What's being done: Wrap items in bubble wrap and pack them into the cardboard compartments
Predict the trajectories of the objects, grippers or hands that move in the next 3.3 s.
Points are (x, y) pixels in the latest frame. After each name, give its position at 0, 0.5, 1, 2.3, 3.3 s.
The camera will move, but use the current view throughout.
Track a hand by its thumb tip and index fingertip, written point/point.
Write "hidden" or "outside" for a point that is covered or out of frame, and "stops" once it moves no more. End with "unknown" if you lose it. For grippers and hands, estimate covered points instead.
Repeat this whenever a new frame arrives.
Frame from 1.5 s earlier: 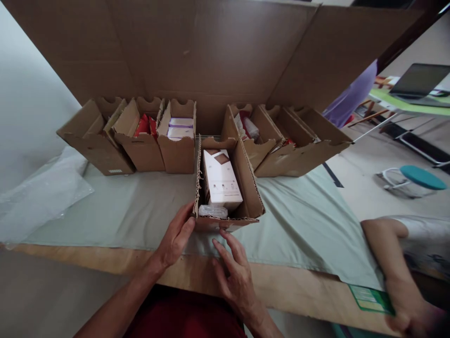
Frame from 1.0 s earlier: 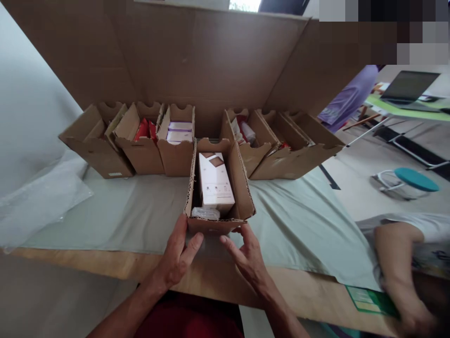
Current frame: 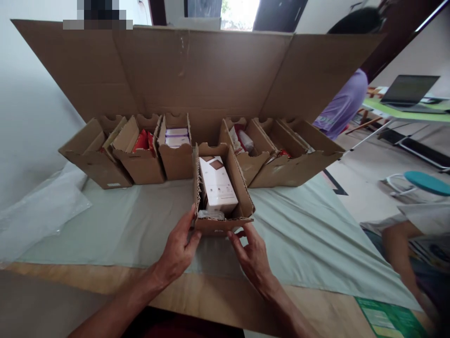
cardboard bin with white carton: (220, 192) (212, 171) (206, 150) stops
cardboard bin with white and purple packs: (176, 147) (176, 147) (176, 147) (176, 147) (163, 167)
left hand: (197, 227)/(199, 208) (194, 196)/(195, 177) (194, 180)/(196, 177) (181, 204)/(186, 199) unknown
right hand: (231, 227)/(228, 218) (225, 194)/(223, 182) (221, 195)/(217, 191) (214, 196)/(208, 187) (164, 178)/(163, 184)

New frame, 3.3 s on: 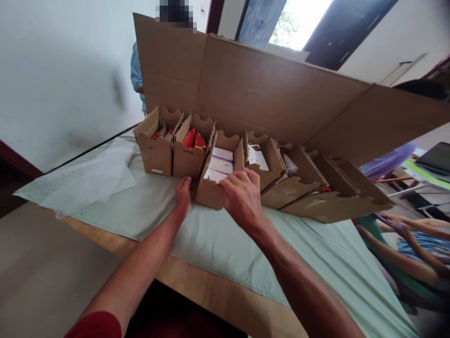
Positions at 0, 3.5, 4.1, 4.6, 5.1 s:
cardboard bin with white and purple packs: (219, 172) (308, 220) stops
bubble wrap sheet: hidden (120, 174) (222, 253) (206, 229) (188, 235)

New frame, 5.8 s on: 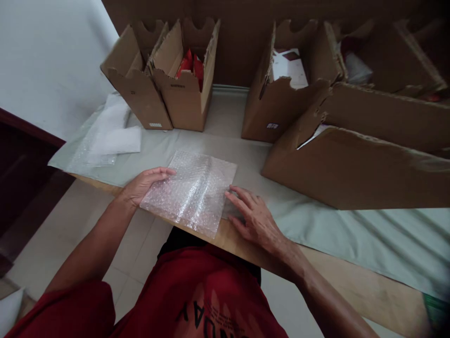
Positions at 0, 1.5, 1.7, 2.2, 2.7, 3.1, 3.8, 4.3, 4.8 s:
bubble wrap sheet: (190, 192) (201, 184) (202, 184) (204, 185) (204, 185) (203, 185) (203, 185) (203, 181) (200, 192)
left hand: (169, 176)/(174, 175) (169, 197)/(174, 186) (168, 191)/(169, 191) (174, 184)/(169, 193) (175, 184)/(170, 189) (174, 186)/(169, 187) (172, 185)/(168, 188) (173, 181)/(171, 178) (178, 169)/(176, 163)
right hand: (234, 214)/(220, 192) (235, 195)/(232, 199) (236, 194)/(234, 196) (233, 197)/(229, 194) (233, 191)/(234, 196) (234, 193)/(233, 187) (235, 189)/(234, 187) (233, 183)/(230, 176) (238, 180)/(235, 170)

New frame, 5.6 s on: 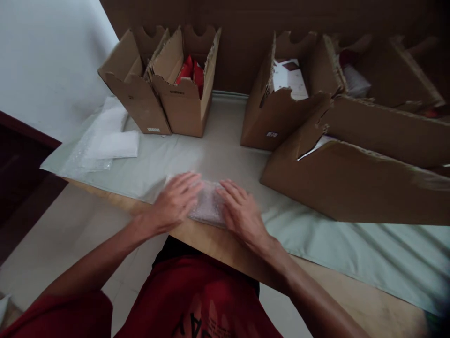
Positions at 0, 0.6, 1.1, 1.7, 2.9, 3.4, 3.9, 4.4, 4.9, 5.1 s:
cardboard bin with white and purple packs: (366, 166) (366, 166) (366, 166) (366, 166) (366, 166) (366, 166) (366, 166) (384, 195) (211, 166) (208, 157)
bubble wrap sheet: (205, 201) (204, 200) (200, 198) (209, 202) outside (409, 158) (445, 163) (406, 186) (218, 149) (215, 145)
left hand: (190, 197)/(199, 185) (188, 206)/(194, 191) (174, 190)/(175, 175) (184, 192)/(184, 180) (402, 117)/(406, 113) (346, 143)/(345, 149) (351, 116)/(320, 120) (309, 208)/(297, 155) (201, 231)/(165, 198) (199, 227)/(169, 199)
right hand: (226, 204)/(215, 192) (227, 216)/(221, 206) (230, 197)/(227, 186) (247, 207)/(248, 199) outside outside/(444, 183) outside unknown

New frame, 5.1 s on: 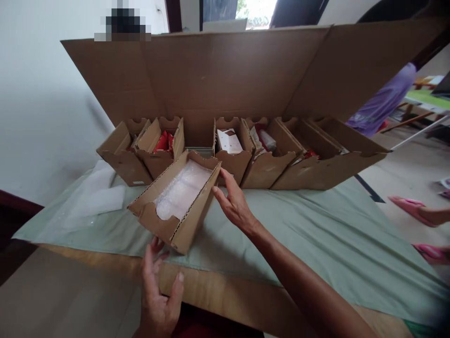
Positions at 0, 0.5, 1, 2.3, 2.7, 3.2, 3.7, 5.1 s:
cardboard bin with white and purple packs: (179, 200) (175, 193) (189, 169) (197, 147) stops
cardboard bin with red snack packets: (161, 145) (161, 145) (161, 145) (161, 145) (159, 152) (205, 218) (218, 219) (256, 190)
bubble wrap sheet: (183, 190) (179, 184) (192, 161) (198, 139) stops
left hand: (178, 268)/(147, 242) (176, 241)/(149, 222) (194, 217)/(172, 200) (181, 207)/(184, 205) (150, 197)/(151, 195) (145, 194)/(150, 193) (181, 235)/(176, 218) (215, 232)/(209, 200)
right hand: (212, 187)/(215, 165) (202, 194)/(206, 169) (207, 207)/(203, 198) (196, 195)/(192, 192) (167, 161)/(163, 163) (255, 214)/(249, 208) (249, 252)/(248, 238) unknown

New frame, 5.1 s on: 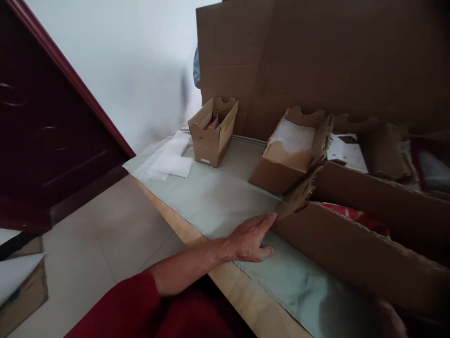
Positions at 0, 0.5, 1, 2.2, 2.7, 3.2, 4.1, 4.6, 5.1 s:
cardboard bin with red snack packets: (369, 239) (419, 256) stops
bubble wrap sheet: (173, 165) (173, 165) (199, 193) (262, 287) (264, 276) (259, 291) (260, 298) (277, 298) (270, 291)
left hand: (274, 252)/(280, 214) (195, 177)/(191, 169) (190, 185)/(188, 182) (257, 252)/(252, 250) (279, 283)/(277, 274) (263, 259)/(254, 255) (239, 252)/(249, 250) (249, 252)/(258, 232) (257, 279)/(265, 254)

